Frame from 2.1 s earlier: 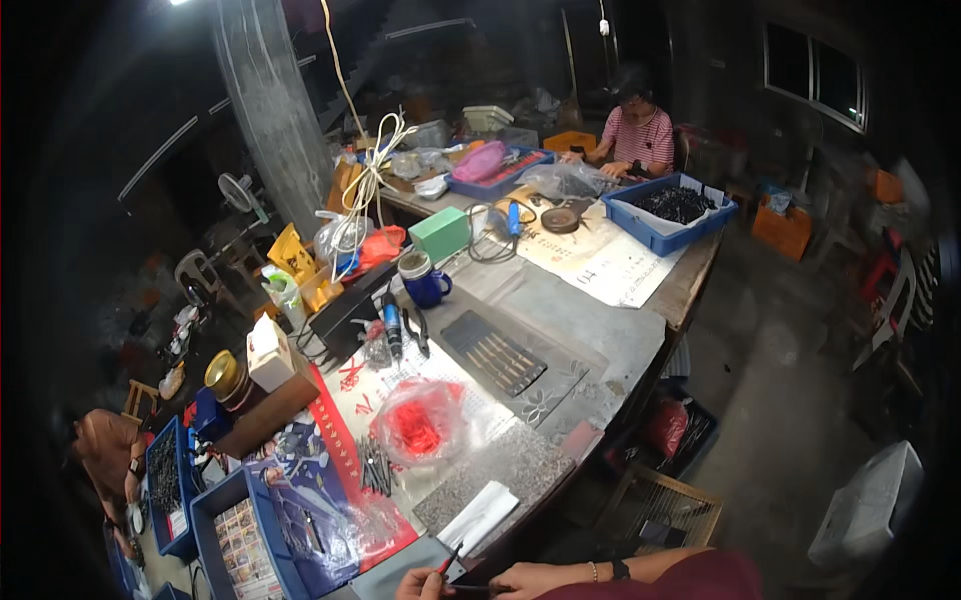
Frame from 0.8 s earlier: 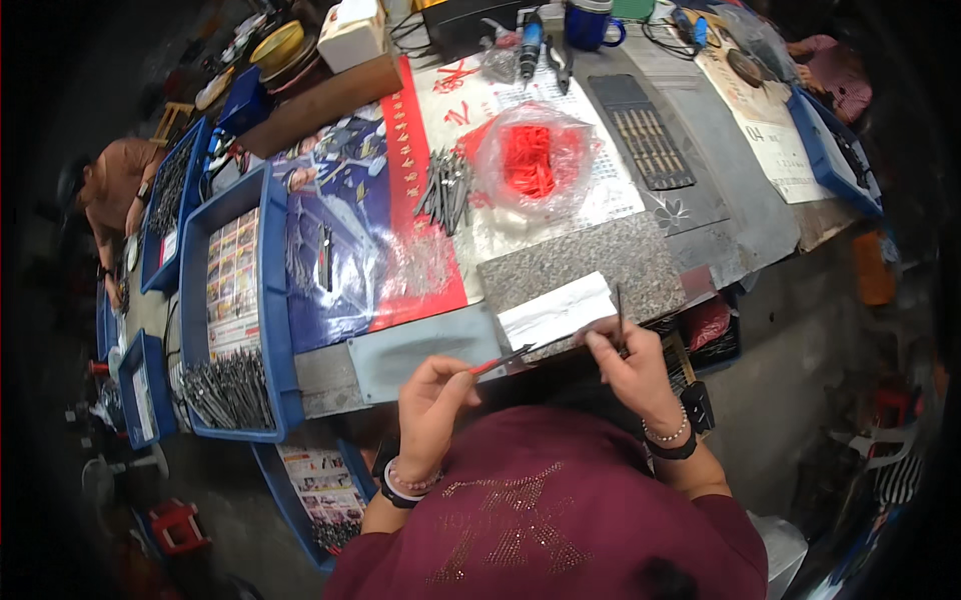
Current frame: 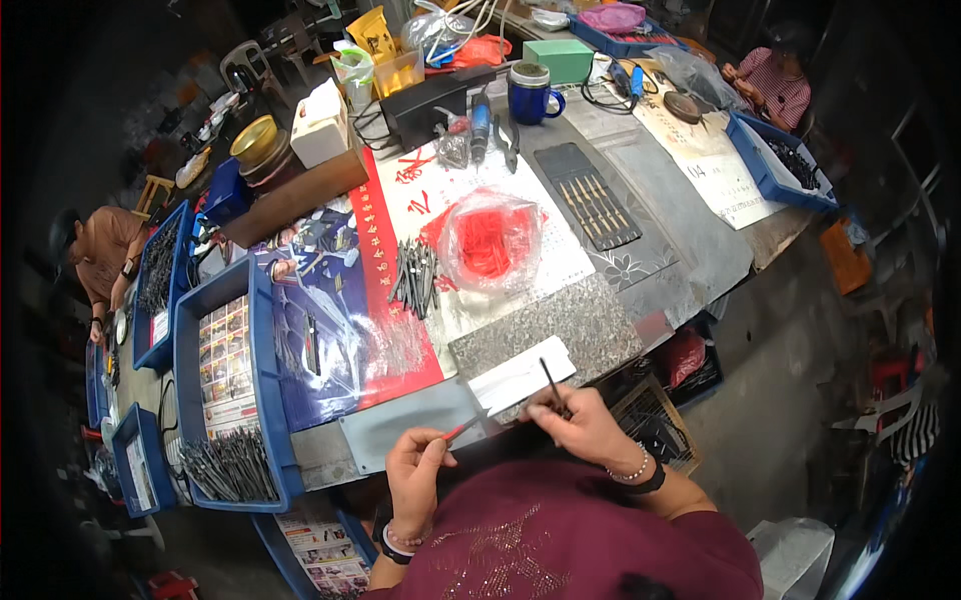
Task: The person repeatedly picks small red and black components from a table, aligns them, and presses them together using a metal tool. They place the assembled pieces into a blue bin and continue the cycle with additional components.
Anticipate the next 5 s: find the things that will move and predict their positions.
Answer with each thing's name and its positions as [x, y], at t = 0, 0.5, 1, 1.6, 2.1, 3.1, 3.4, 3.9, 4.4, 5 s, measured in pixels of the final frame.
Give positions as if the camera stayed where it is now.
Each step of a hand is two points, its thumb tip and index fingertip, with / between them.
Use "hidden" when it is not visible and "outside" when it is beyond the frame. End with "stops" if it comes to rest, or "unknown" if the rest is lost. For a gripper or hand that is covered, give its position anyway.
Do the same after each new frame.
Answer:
screwdriver with black and red handle: [563, 406] [552, 446] [570, 417] [841, 176] [630, 350] [622, 367] [543, 366] [560, 375] [513, 388] [567, 353]
black eyeglass arm with red insert: [455, 432] [450, 446] [439, 451] [421, 414] [444, 412] [515, 378] [513, 381] stops
left hand: [441, 441]/[443, 437] [432, 459]/[434, 453] [423, 459]/[426, 458] [408, 421]/[413, 416] [428, 418]/[427, 419] [501, 390]/[500, 381] [506, 391]/[505, 381] [493, 394]/[490, 385] [486, 398]/[480, 391] [486, 397]/[482, 392]
right hand: [534, 411]/[529, 410] [525, 457]/[520, 461] [542, 432]/[534, 439] [801, 171]/[787, 186] [603, 350]/[597, 367] [617, 354]/[588, 378] [513, 357]/[511, 355] [535, 374]/[537, 378] [493, 388]/[492, 386] [544, 355]/[531, 357]

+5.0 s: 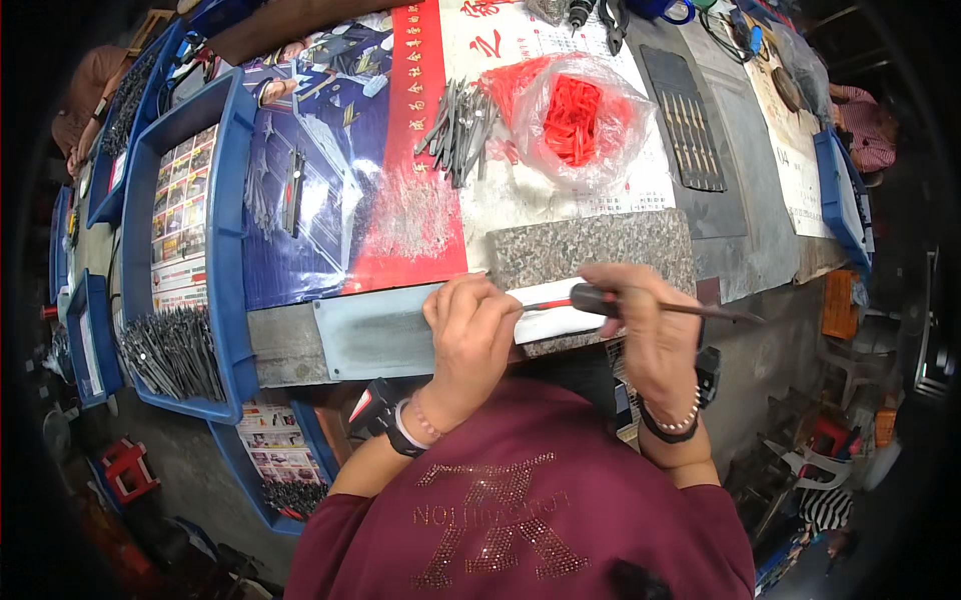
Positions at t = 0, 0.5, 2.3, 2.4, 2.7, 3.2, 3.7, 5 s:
screwdriver with black and red handle: [649, 306] [705, 331] [550, 350] [549, 345] [580, 346] [632, 345] [620, 363] [598, 340]
black eyeglass arm with red insert: [547, 304] [551, 303] [537, 341] [536, 339] [553, 347] [581, 360] [571, 372] [284, 179]
left hand: [513, 312]/[512, 307] [511, 311]/[510, 305] [518, 364]/[523, 322] [516, 361]/[523, 319] [544, 373]/[556, 334] [567, 383]/[575, 324] [553, 390]/[567, 350] [288, 175]/[279, 168]
right hand: [621, 298]/[600, 291] [693, 309]/[661, 289] [532, 350]/[543, 335] [529, 346]/[541, 335] [555, 351]/[559, 346] [591, 339]/[594, 345] [585, 357]/[576, 367] [564, 333]/[551, 339]

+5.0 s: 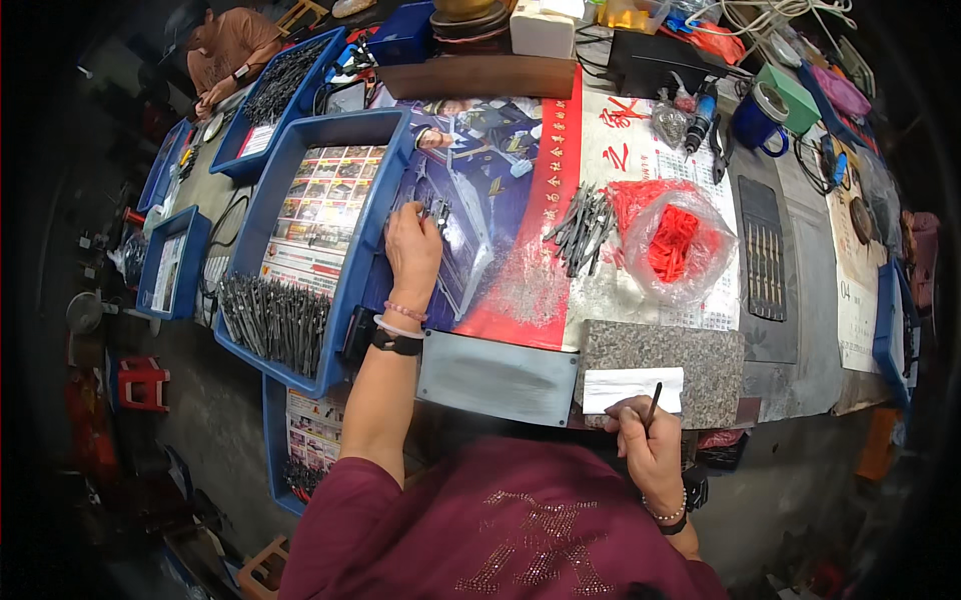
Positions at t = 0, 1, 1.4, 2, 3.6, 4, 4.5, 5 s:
screwdriver with black and red handle: [647, 424] [636, 444] [626, 441] [611, 450] [678, 238] [689, 249] [675, 404] [669, 412]
black eyeglass arm: hidden hidden [560, 214] [559, 193] [495, 402] [511, 410] [593, 413] [605, 453]
small red plastic strip: hidden hidden hidden hidden hidden hidden [624, 402] [631, 423]
left hand: [428, 216]/[421, 207] [559, 202]/[559, 197] [561, 216]/[557, 200] [551, 207]/[551, 188] [484, 389]/[492, 371] [503, 388]/[511, 378] [606, 391]/[615, 379] [608, 403]/[617, 409]
right hand: [622, 412]/[610, 416] [610, 441]/[608, 428] [605, 442]/[606, 429] [590, 453]/[592, 440] [672, 254]/[680, 248] [684, 267]/[691, 263] [635, 418]/[641, 417] [611, 426]/[620, 395]

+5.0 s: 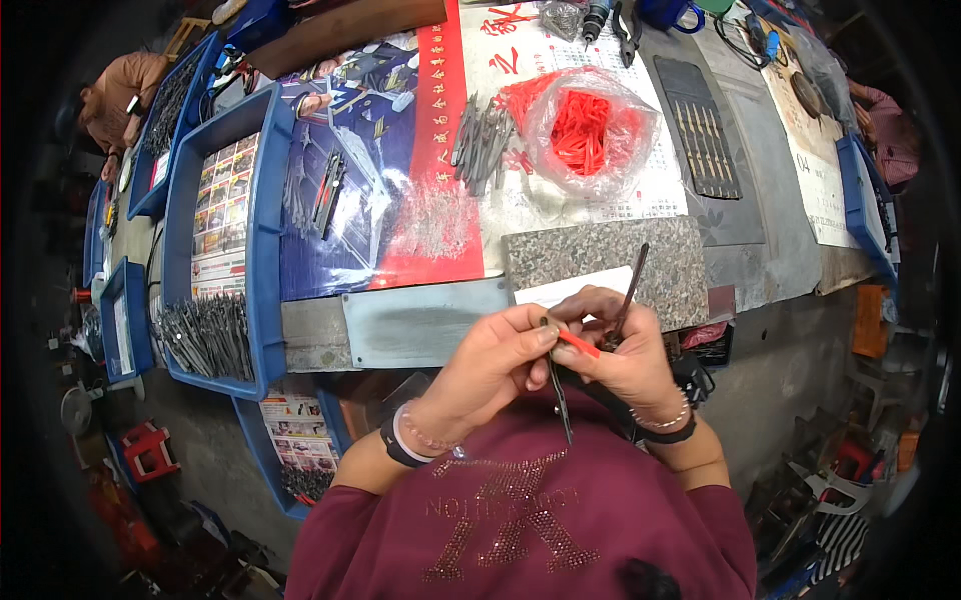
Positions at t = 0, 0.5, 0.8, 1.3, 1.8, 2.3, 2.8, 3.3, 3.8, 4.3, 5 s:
screwdriver with black and red handle: [620, 321] [585, 357] [580, 380] [628, 395] [611, 416] [591, 410] [593, 406] [639, 401] [604, 382] [615, 351] [620, 376]
black eyeglass arm: [557, 384] [540, 376] [554, 375] [575, 373] [558, 396] [540, 396] [543, 401] [594, 378] [554, 356] [533, 360] [546, 373]
small red plastic strip: [578, 343] [593, 356] [547, 381] [597, 397] [580, 420] [565, 425] [568, 426] [611, 402] [576, 385] [578, 334] [552, 351]
left hand: [544, 325]/[558, 330] [519, 334]/[533, 323] [470, 400]/[463, 371] outside outside outside unknown
right hand: [555, 351]/[556, 314] [576, 373]/[565, 356] [540, 406]/[533, 390] [584, 426]/[580, 418] [569, 447]/[565, 440] [557, 449]/[556, 442] [559, 448]/[558, 445] [600, 427]/[591, 420] [563, 405]/[560, 401] [574, 358]/[562, 335] [573, 366]/[569, 351]

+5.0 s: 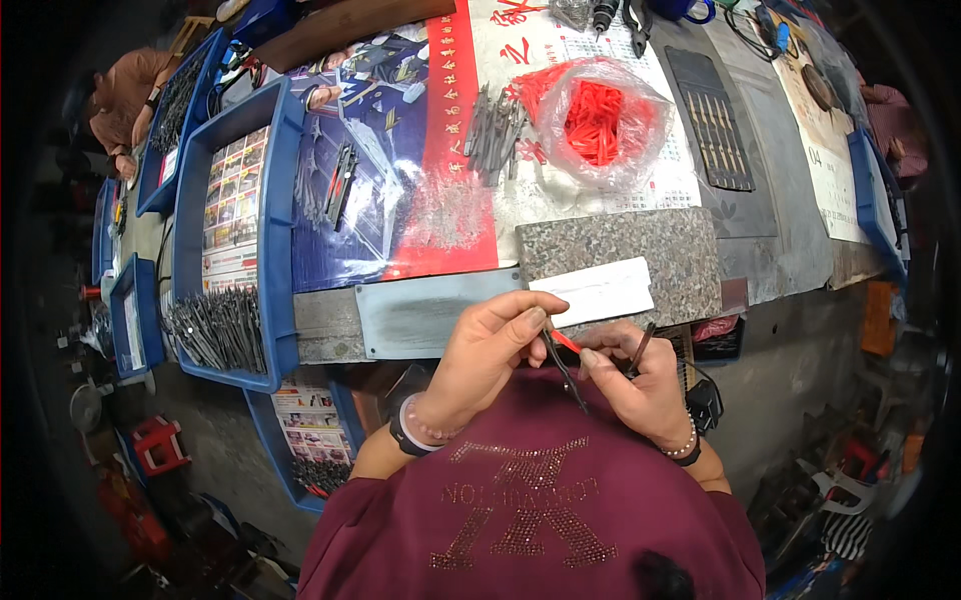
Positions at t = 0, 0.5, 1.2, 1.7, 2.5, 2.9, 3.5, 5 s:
screwdriver with black and red handle: [634, 367] [609, 383] [593, 422] [669, 331] [575, 322] [598, 304] [628, 315] [638, 321]
black eyeglass arm: [560, 364] [561, 351] [553, 378] [569, 293] [557, 302] [546, 303] [562, 302] [562, 301]
small red plastic strip: [566, 342] [558, 341] [550, 377] [572, 292] hidden hidden [564, 301] [567, 300]
left hand: [537, 312]/[559, 304] [544, 314]/[564, 309] [539, 376]/[546, 366] [547, 300]/[551, 293] [533, 312]/[532, 303] stops
right hand: [588, 358]/[583, 342] [577, 366]/[573, 344] [588, 396]/[575, 381] [669, 326]/[651, 298] [551, 316]/[549, 303] [576, 300]/[568, 291] [607, 290]/[596, 284] [620, 292]/[598, 289]

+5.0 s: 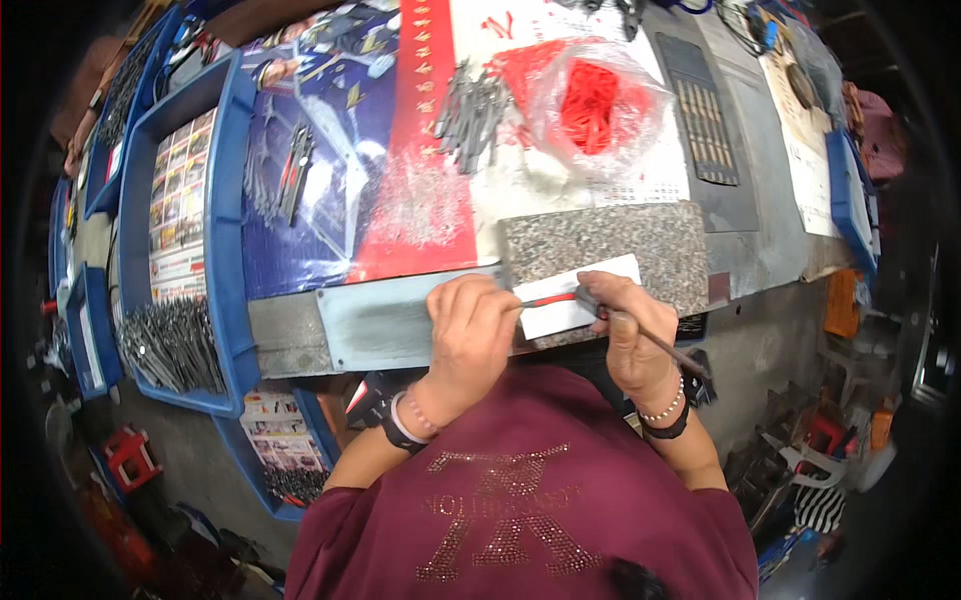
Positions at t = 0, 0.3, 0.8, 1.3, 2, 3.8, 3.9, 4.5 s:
screwdriver with black and red handle: [637, 327] [700, 342] [635, 317] [643, 320] [581, 343] [644, 347] [645, 345] [587, 349]
black eyeglass arm: [547, 300] [550, 301] [563, 334] [565, 330] [557, 312] [471, 263] [444, 233] [300, 149]
small red plastic strip: [553, 298] [553, 301] [563, 334] [558, 334] hidden hidden hidden hidden
left hand: [514, 310]/[512, 303] [509, 311]/[506, 306] [505, 354]/[501, 348] [514, 357]/[515, 342] [538, 343]/[540, 310] [468, 285]/[470, 250] [441, 258]/[442, 234] [315, 159]/[285, 135]
right hand: [621, 299]/[590, 290] [698, 323]/[661, 319] [606, 331]/[583, 311] [596, 316]/[591, 308] [549, 313]/[563, 321] [635, 323]/[590, 325] [634, 324]/[591, 323] [552, 348]/[550, 344]

